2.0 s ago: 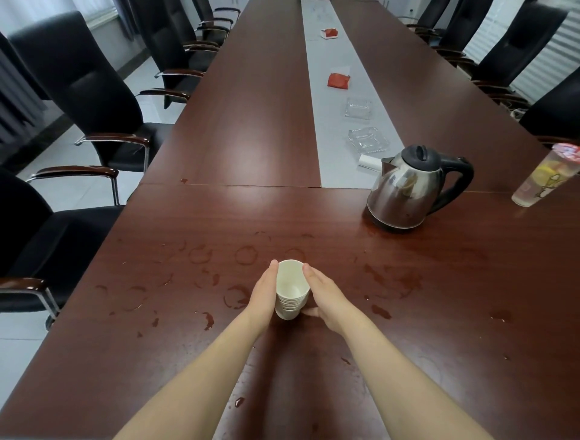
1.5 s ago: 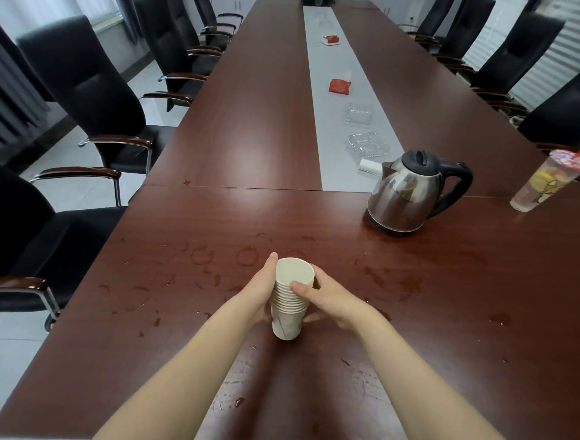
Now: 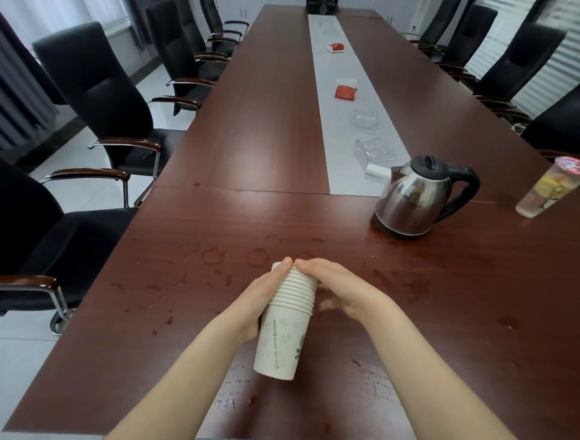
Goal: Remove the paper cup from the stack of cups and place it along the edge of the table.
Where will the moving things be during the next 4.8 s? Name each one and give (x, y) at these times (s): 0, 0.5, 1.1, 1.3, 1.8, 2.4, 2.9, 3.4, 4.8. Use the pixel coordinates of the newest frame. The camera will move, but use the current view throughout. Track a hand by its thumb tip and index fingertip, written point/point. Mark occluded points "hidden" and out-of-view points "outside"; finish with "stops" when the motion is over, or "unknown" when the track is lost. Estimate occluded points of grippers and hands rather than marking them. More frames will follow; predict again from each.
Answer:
stack of white paper cups: (285, 322) (284, 326) (288, 320) (288, 318) (289, 328) (270, 331) (194, 343) (41, 357) (44, 354)
white paper cup with green print: hidden hidden hidden hidden (307, 260) (284, 259) (211, 260) (118, 283) hidden
left hand: (295, 260)/(312, 281) (301, 268)/(309, 287) (300, 265)/(303, 288) (301, 263)/(303, 286) (304, 273)/(313, 285) (281, 274)/(291, 285) (193, 280)/(214, 292) (49, 298)/(79, 316) (52, 292)/(89, 309)
right hand: (290, 260)/(289, 272) (294, 268)/(296, 271) (298, 260)/(298, 267) (298, 258)/(298, 265) (310, 241)/(315, 247) (284, 239)/(281, 247) (208, 241)/(217, 234) (102, 282)/(136, 256) (73, 291)/(63, 296)

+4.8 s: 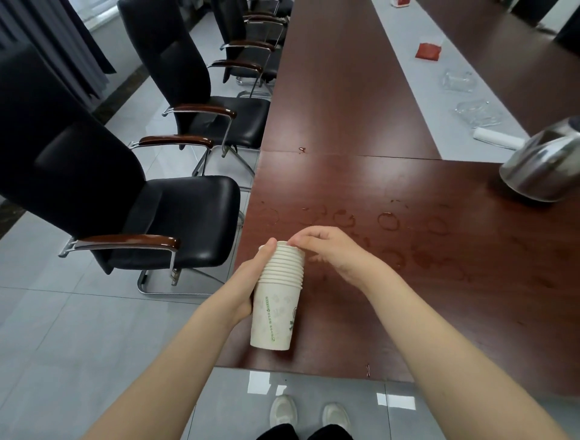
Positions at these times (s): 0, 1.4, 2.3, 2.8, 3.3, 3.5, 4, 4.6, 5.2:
stack of white paper cups: (277, 297) (315, 289) (325, 310) (314, 307) (290, 276) (291, 278) (298, 285) (310, 288) (376, 293)
white paper cup with green print: hidden hidden (345, 245) (360, 228) (341, 261) (342, 264) (342, 272) (346, 271) hidden
left hand: (281, 240)/(299, 259) (325, 237)/(329, 259) (344, 258)/(350, 268) (331, 254)/(336, 272) (295, 222)/(306, 244) (296, 224)/(308, 247) (303, 232)/(313, 255) (318, 233)/(325, 254) (392, 236)/(388, 256)
right hand: (290, 241)/(287, 245) (325, 233)/(331, 239) (347, 229)/(343, 233) (364, 209)/(362, 202) (332, 263)/(346, 235) (333, 272)/(346, 239) (336, 287)/(341, 247) (340, 284)/(352, 243) (393, 244)/(389, 247)

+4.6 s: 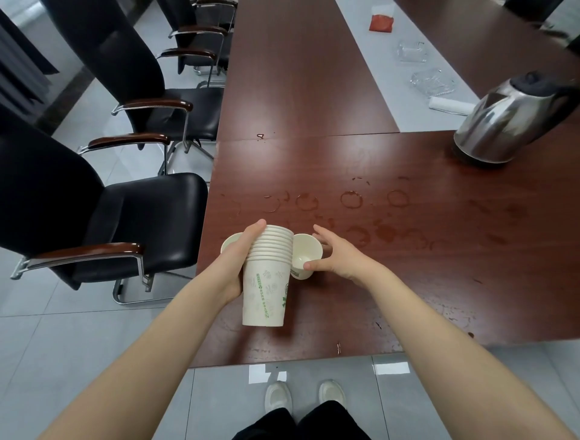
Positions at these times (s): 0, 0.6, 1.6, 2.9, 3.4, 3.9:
stack of white paper cups: (267, 277) (332, 273) (399, 288) (388, 292) (347, 289) (340, 287)
white paper cup with green print: (306, 255) hidden (332, 252) stops
white paper cup with green print: hidden hidden hidden (394, 226) (379, 231) (360, 250)
left hand: (268, 220)/(281, 241) (339, 214)/(343, 234) (409, 235)/(411, 256) (402, 238)/(399, 248) (350, 236)/(359, 256) (335, 232)/(346, 250)
right hand: (302, 269)/(313, 226) (343, 222)/(339, 226) (407, 231)/(414, 240) (405, 202)/(387, 215) (379, 223)/(381, 203) (358, 259)/(362, 226)

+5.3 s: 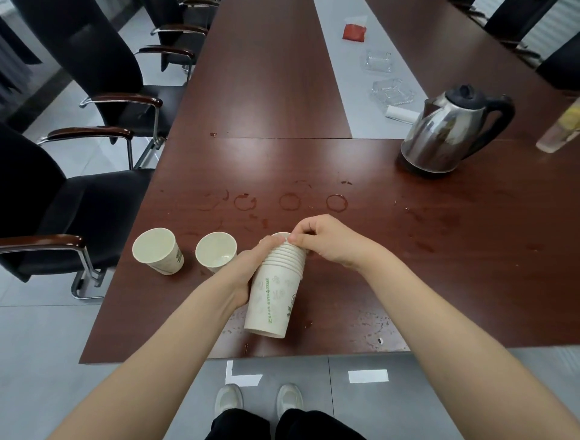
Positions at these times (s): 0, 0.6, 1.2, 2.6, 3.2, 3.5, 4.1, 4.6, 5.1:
stack of white paper cups: (275, 288) (279, 281) (283, 290) (269, 284) (278, 282) (289, 285) (294, 296) (305, 292) (306, 286)
white paper cup with green print: hidden (286, 230) (300, 227) (336, 250) (339, 254) stops
white paper cup with green print: hidden hidden hidden hidden hidden hidden (308, 238) (325, 230) (379, 223)
left hand: (293, 238)/(292, 254) (291, 238)/(296, 254) (299, 238)/(307, 255) (276, 234)/(286, 252) (285, 231)/(295, 251) (297, 230)/(308, 248) (310, 245)/(317, 260) (321, 240)/(329, 258) (319, 232)/(325, 255)
right hand: (286, 237)/(289, 247) (293, 222)/(294, 232) (302, 208)/(296, 221) (328, 261)/(335, 225) (334, 222)/(332, 211) (299, 238)/(299, 245) (311, 221)/(315, 232) (335, 209)/(331, 219) (392, 204)/(394, 197)

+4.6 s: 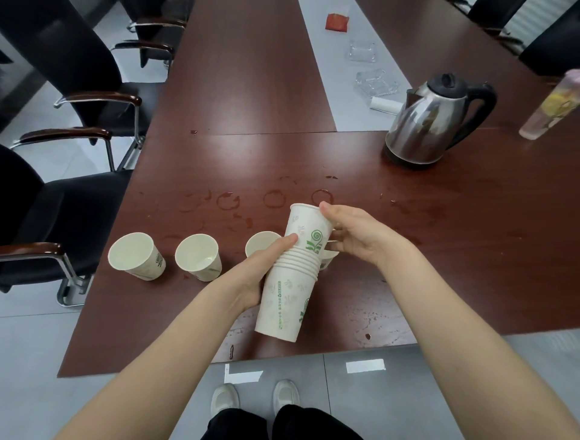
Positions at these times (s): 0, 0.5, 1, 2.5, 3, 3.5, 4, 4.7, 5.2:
stack of white paper cups: (287, 294) (288, 286) (290, 284) (292, 271) (286, 265) (286, 232) (314, 209) (323, 218) (320, 218)
white paper cup with green print: (308, 228) (363, 219) (368, 239) (368, 251) stops
white paper cup with green print: hidden hidden hidden hidden (299, 210) (319, 176) (366, 185) (355, 201) (356, 201)
left hand: (301, 240)/(311, 257) (300, 231)/(307, 255) (301, 229)/(311, 253) (300, 219)/(311, 246) (305, 220)/(308, 236) (304, 181)/(311, 202) (326, 161)/(329, 191) (329, 171)/(334, 199) (327, 171)/(331, 201)
right hand: (316, 207)/(312, 217) (374, 198)/(376, 191) (363, 239)/(379, 209) (299, 224)/(303, 232) (300, 193)/(307, 204) (327, 152)/(320, 164) (365, 175)/(382, 160) (351, 211)/(353, 181) (351, 201)/(366, 174)

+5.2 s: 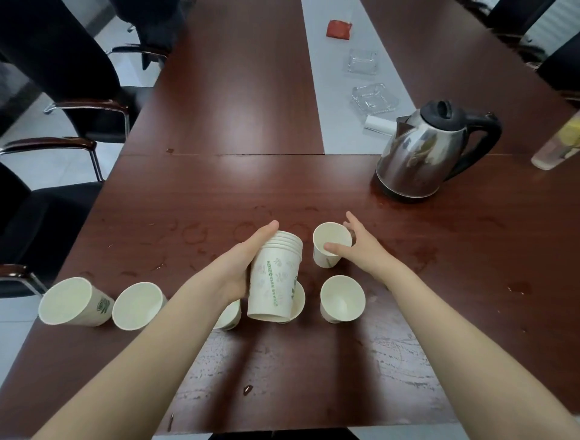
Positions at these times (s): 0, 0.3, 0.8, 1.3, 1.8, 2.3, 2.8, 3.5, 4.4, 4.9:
stack of white paper cups: (275, 277) (279, 274) (270, 282) (270, 291) (256, 290) (218, 275) (204, 265) (211, 270) (179, 269) (175, 264)
white paper cup with green print: hidden hidden hidden (264, 232) (240, 230) (239, 213) (248, 234) (251, 233) (138, 231) (138, 231)
left hand: (284, 224)/(293, 253) (288, 222)/(296, 249) (281, 230)/(288, 254) (280, 242)/(288, 258) (268, 238)/(277, 254) (223, 222)/(232, 247) (197, 213)/(223, 239) (210, 220)/(227, 244) (181, 221)/(211, 247) (179, 220)/(197, 243)
right hand: (322, 246)/(346, 212) (314, 212)/(307, 214) (276, 232)/(279, 239) (285, 209)/(289, 221) (269, 208)/(267, 220) (267, 192)/(276, 183) (262, 243)/(275, 205) (267, 250)/(276, 208) (190, 224)/(194, 235) (182, 213)/(184, 227)

